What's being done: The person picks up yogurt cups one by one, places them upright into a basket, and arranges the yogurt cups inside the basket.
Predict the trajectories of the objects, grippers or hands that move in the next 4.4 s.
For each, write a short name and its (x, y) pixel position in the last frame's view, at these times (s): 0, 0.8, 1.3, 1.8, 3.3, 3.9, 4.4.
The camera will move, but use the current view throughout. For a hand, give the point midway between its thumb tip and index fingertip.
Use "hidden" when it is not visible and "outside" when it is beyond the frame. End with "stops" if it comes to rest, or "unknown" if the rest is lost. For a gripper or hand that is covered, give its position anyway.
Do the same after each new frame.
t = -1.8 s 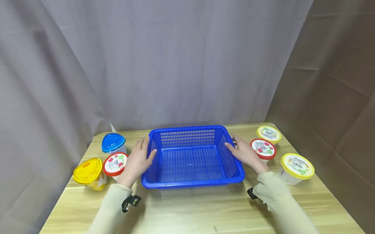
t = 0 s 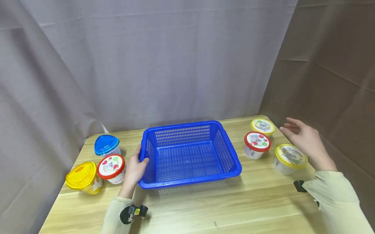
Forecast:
yogurt cup with yellow-rimmed lid: (289, 159) (289, 159) (288, 160) (287, 160) (291, 148) (269, 119) (234, 108)
right hand: (289, 123) (298, 147) (298, 153) (299, 154) (294, 146) (276, 116) (247, 105)

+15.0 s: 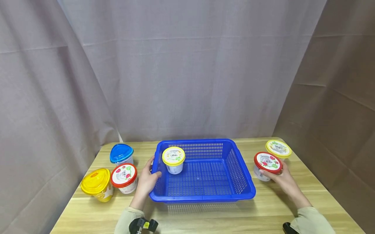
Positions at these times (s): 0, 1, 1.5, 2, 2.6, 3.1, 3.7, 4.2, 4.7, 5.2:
yogurt cup with red-rimmed lid: (267, 166) (274, 158) (265, 144) (240, 128) (216, 123) (208, 128) (202, 135) (201, 136) (196, 145) (196, 151)
right hand: (275, 163) (285, 155) (277, 141) (251, 125) (227, 120) (218, 125) (212, 131) (210, 133) (205, 142) (205, 147)

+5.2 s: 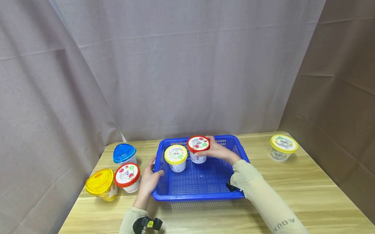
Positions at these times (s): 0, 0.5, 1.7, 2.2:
yogurt cup with red-rimmed lid: (199, 149) (200, 152) (200, 157) (200, 157)
right hand: (207, 145) (209, 149) (208, 154) (211, 149)

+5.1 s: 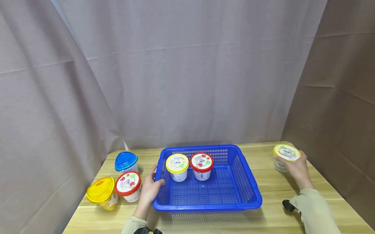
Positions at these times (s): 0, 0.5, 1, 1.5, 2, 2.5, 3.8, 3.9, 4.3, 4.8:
yogurt cup with yellow-rimmed lid: (285, 157) (286, 159) (284, 158) (272, 140) (246, 136) (235, 146) (224, 162) stops
right hand: (294, 153) (296, 155) (294, 154) (283, 137) (258, 133) (245, 141) (232, 159) stops

